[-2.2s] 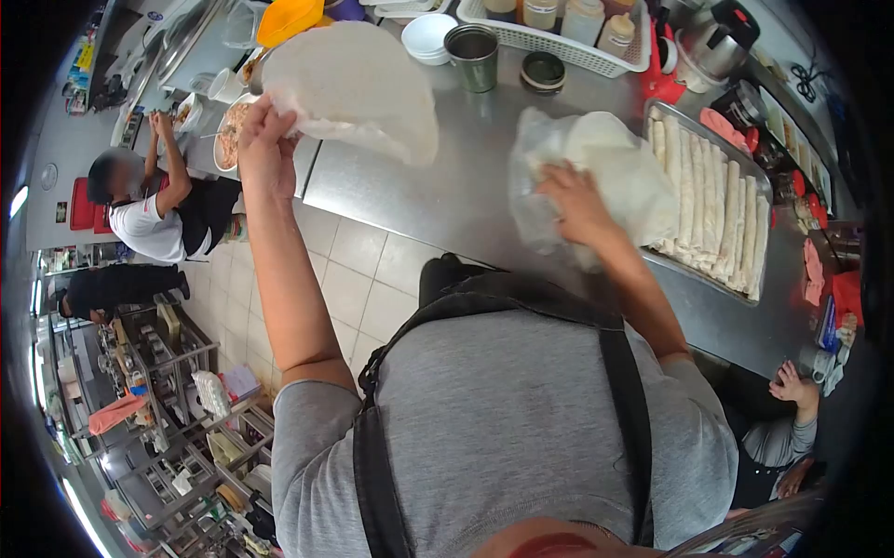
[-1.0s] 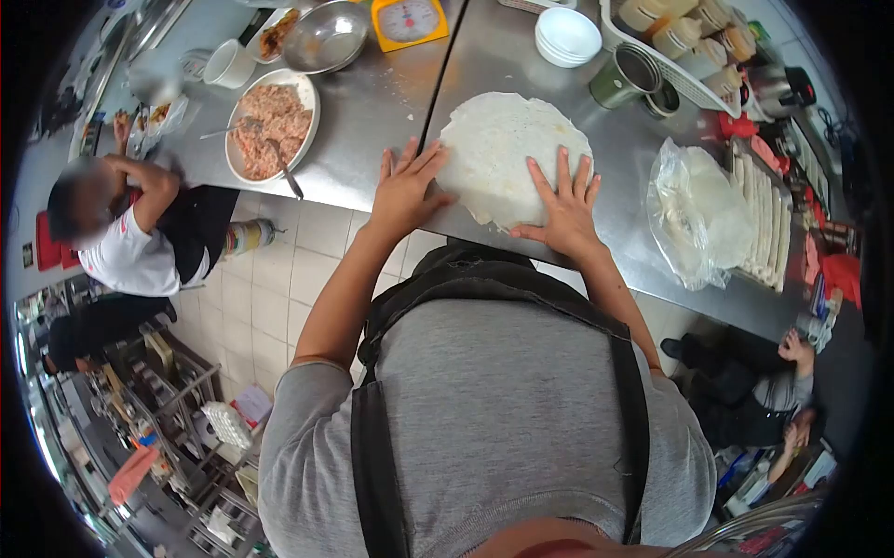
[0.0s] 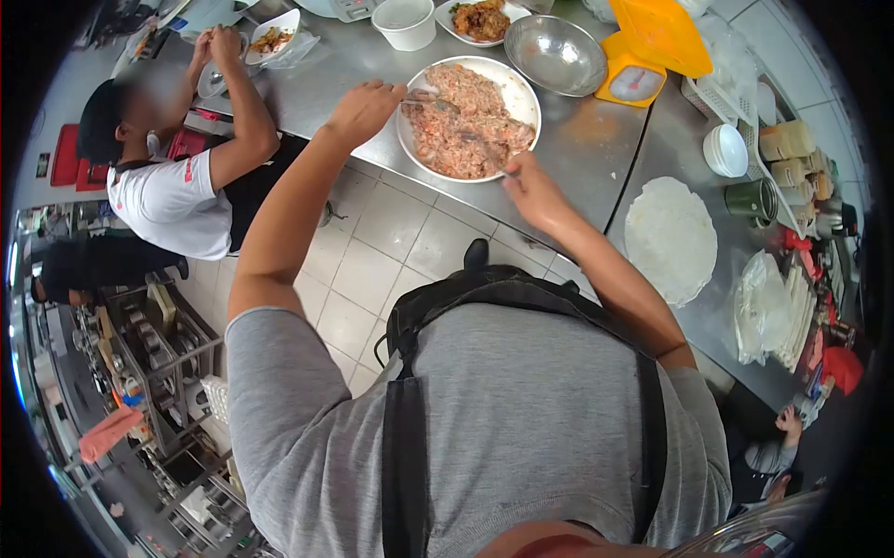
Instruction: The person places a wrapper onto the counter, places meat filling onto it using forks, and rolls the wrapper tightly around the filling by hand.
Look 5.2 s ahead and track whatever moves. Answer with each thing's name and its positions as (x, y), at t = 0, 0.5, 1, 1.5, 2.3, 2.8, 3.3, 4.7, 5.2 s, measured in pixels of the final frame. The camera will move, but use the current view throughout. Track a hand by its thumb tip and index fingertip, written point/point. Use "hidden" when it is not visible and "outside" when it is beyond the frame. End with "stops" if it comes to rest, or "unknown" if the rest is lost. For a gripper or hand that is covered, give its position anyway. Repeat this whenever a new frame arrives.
metal spoon: (416, 99) (431, 160) (435, 161) (441, 157) (446, 149) (440, 135) (428, 104) (460, 138) (472, 141)
metal fork: (492, 151) (514, 155) (526, 157) (527, 168) (521, 163) (521, 160) (520, 144) (533, 150) (556, 140)
left hand: (382, 102)/(401, 88) (402, 192)/(422, 159) (397, 191)/(426, 163) (402, 175)/(432, 157) (409, 168)/(436, 149) (403, 154)/(432, 135) (392, 127)/(417, 110) (423, 149)/(451, 136) (439, 153)/(468, 138)
right hand: (502, 178)/(510, 166) (520, 193)/(506, 193) (524, 189)/(509, 186) (524, 190)/(510, 186) (515, 186)/(502, 184) (535, 197)/(529, 174) (556, 184)/(533, 149) (573, 174)/(548, 150) (593, 166)/(573, 140)

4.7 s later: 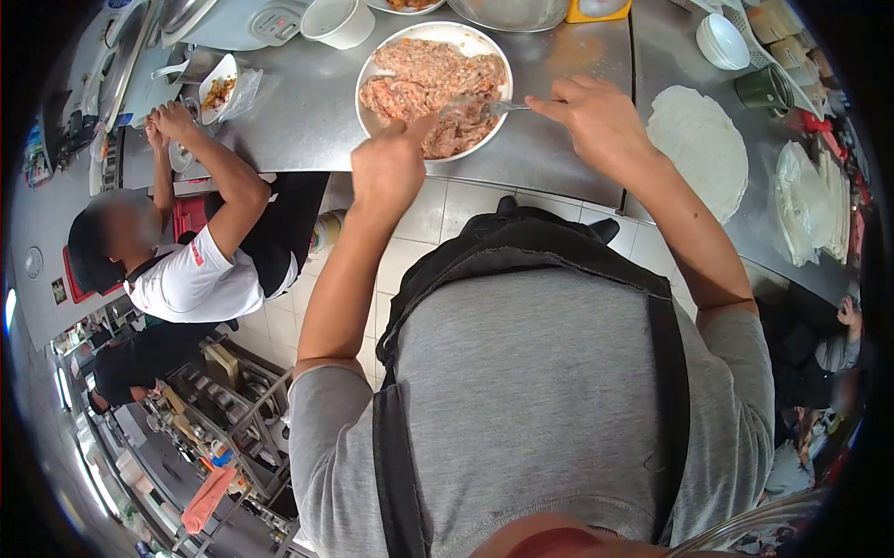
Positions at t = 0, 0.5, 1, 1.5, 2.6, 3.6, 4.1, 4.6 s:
metal spoon: (439, 117) (453, 115) (384, 149) (406, 144) (410, 130) (409, 135) (425, 162) (453, 43)
metal fork: (520, 106) (542, 86) (522, 112) (515, 117) (520, 110) (520, 107) (511, 109) (628, 101)
portion of pink minced meat filling: hidden hidden hidden hidden hidden (447, 135) (459, 133) (517, 0)
left hand: (404, 145)/(428, 121) (423, 142)/(447, 116) (364, 177)/(371, 160) (383, 179)/(394, 154) (377, 161)/(400, 133) (383, 163)/(395, 142) (412, 175)/(418, 163) (419, 57)/(440, 46)
right hand: (573, 117)/(537, 100) (592, 102)/(560, 80) (581, 128)/(542, 108) (567, 128)/(533, 111) (573, 121)/(536, 104) (565, 111)/(539, 102) (519, 129)/(504, 129) (628, 133)/(617, 126)

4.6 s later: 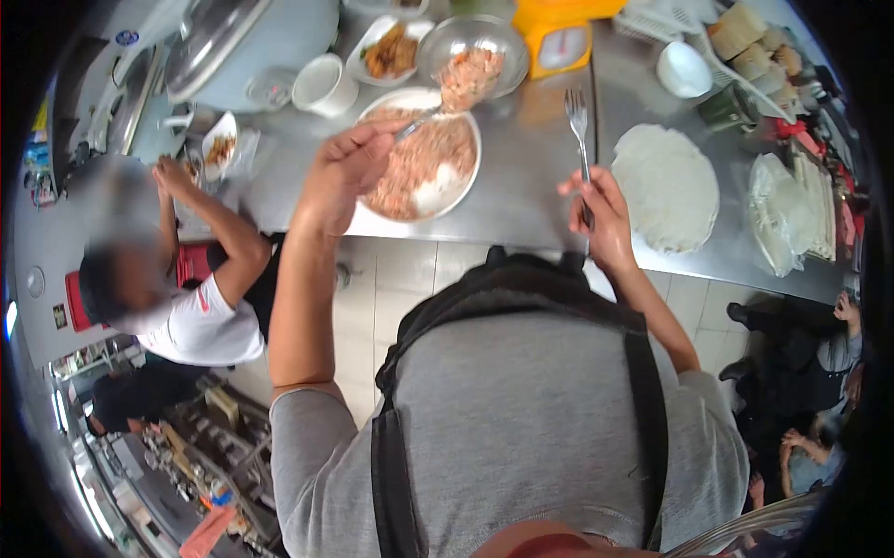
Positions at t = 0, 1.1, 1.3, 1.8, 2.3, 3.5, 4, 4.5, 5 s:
metal spoon: (416, 124) outside outside outside outside outside outside (475, 13) (413, 65)
metal fork: (583, 153) (727, 144) (721, 144) (716, 139) (711, 120) outside (600, 26) (573, 63) (596, 34)
portion of pink minced meat filling: (469, 77) outside outside outside outside outside stops
left hand: (388, 140)/(406, 127) outside outside outside outside outside outside (455, 54)/(459, 27) (391, 109)/(393, 83)
right hand: (584, 184)/(574, 179) (724, 179)/(717, 168) (720, 177)/(714, 166) (717, 169)/(711, 158) (713, 145)/(710, 136) (642, 19)/(641, 18) (654, 9)/(653, 6) (593, 82)/(587, 74) (622, 58)/(598, 31)

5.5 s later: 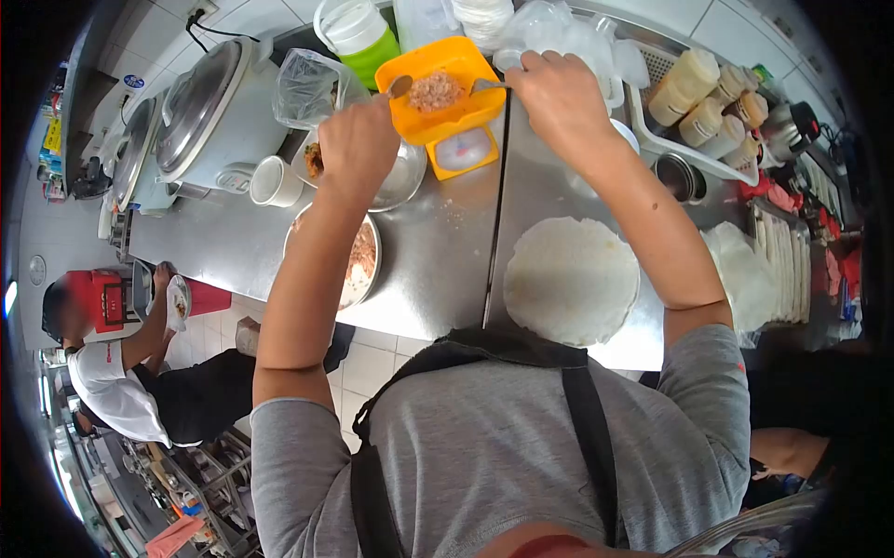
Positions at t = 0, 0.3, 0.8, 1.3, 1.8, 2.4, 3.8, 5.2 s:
metal spoon: (388, 95) (411, 111) (438, 158) (555, 288) (548, 303) (572, 307) (560, 302) (564, 301)
metal fork: (500, 85) (496, 83) (603, 157) (626, 320) (613, 319) (622, 321) (615, 325) (620, 329)
portion of pink minced meat filling: (436, 92) (441, 91) (489, 123) (575, 293) (573, 293) (588, 296) (585, 299) (588, 304)
left hand: (376, 120)/(381, 110) (398, 113)/(399, 113) (429, 178)/(427, 158) (521, 304)/(540, 293) (508, 323)/(533, 308) (532, 326)/(564, 311) (524, 315)/(549, 305) (535, 310)/(559, 301)
right hand: (540, 89)/(518, 81) (535, 92)/(518, 84) (629, 185)/(622, 169) (643, 341)/(641, 332) (632, 339)/(627, 328) (638, 344)/(636, 337) (630, 344)/(629, 335) (633, 350)/(633, 342)

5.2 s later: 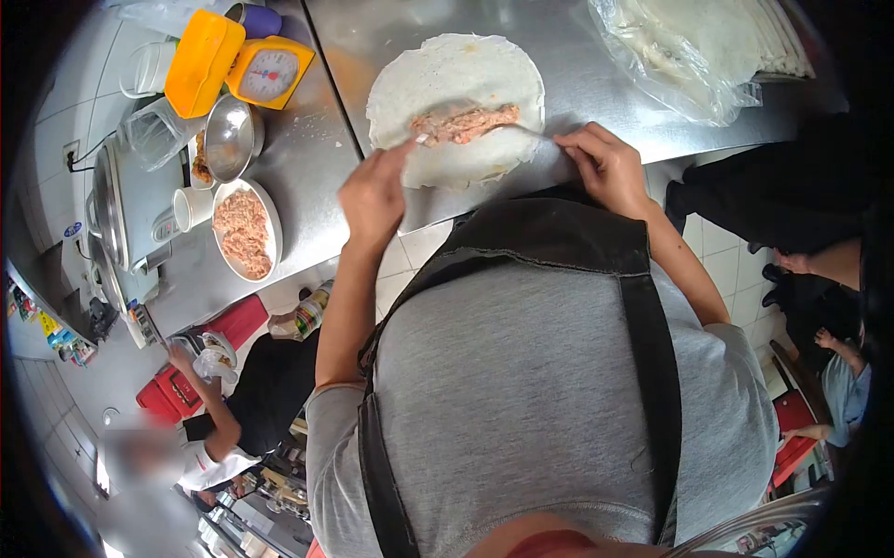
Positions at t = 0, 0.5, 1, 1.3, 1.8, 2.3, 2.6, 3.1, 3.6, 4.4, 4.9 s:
metal spoon: (423, 137) (404, 154) (365, 169) (372, 166) (411, 143) (443, 139) (461, 142) (421, 109) (444, 126) (366, 155) (368, 168)
metal fork: (532, 133) (491, 139) (463, 160) (463, 153) (495, 146) (543, 139) (556, 144) (521, 153) (561, 141) (449, 160) (472, 161)
portion of pink minced meat filling: (465, 123) (454, 127) (441, 135) (447, 131) (447, 128) (449, 129) (452, 129) (460, 126) (464, 125) (452, 131) (448, 132)
left hand: (395, 164)/(413, 140) (370, 187)/(388, 160) (343, 201)/(356, 173) (349, 197)/(363, 171) (387, 167)/(406, 145) (406, 175)/(430, 150) (421, 176)/(444, 153) (394, 149)/(413, 123) (412, 150)/(435, 129) (349, 184)/(360, 163) (342, 206)/(358, 177)
right hand: (569, 151)/(560, 140) (532, 157)/(520, 147) (504, 175)/(488, 166) (493, 167)/(481, 156) (527, 164)/(517, 151) (577, 162)/(569, 148) (590, 166)/(582, 154) (550, 171)/(541, 159) (589, 164)/(583, 152) (478, 173)/(471, 166) (498, 174)/(489, 164)

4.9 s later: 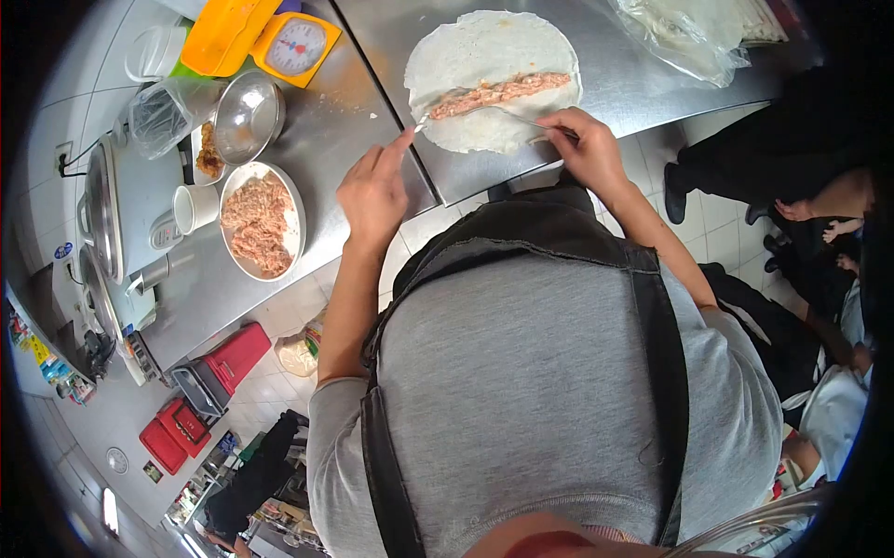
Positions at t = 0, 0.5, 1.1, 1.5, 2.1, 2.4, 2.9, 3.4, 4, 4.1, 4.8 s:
metal spoon: (422, 124) (471, 107) (506, 93) (512, 89) (318, 152) (274, 252) (270, 248) (275, 243) (269, 231) (268, 233) hidden
metal fork: (522, 120) (550, 113) (588, 112) (605, 104) (419, 134) (300, 221) (311, 242) (281, 249) (264, 225) (266, 228) hidden
left hand: (390, 168)/(412, 133) (435, 146)/(457, 116) (467, 124)/(491, 101) (471, 114)/(494, 92) (320, 189)/(317, 162) (279, 275)/(273, 265) (280, 263)/(269, 257) (274, 252)/(278, 245) (273, 238)/(265, 232) (258, 228)/(250, 220) (270, 124)/(289, 104)
right hand: (549, 132)/(540, 122) (577, 129)/(570, 118) (611, 129)/(606, 119) (629, 120)/(623, 109) (459, 149)/(437, 133) (321, 234)/(307, 225) (324, 259)/(320, 253) (280, 271)/(272, 278) (356, 212)/(327, 196) (439, 112)/(417, 97) (626, 76)/(616, 53)

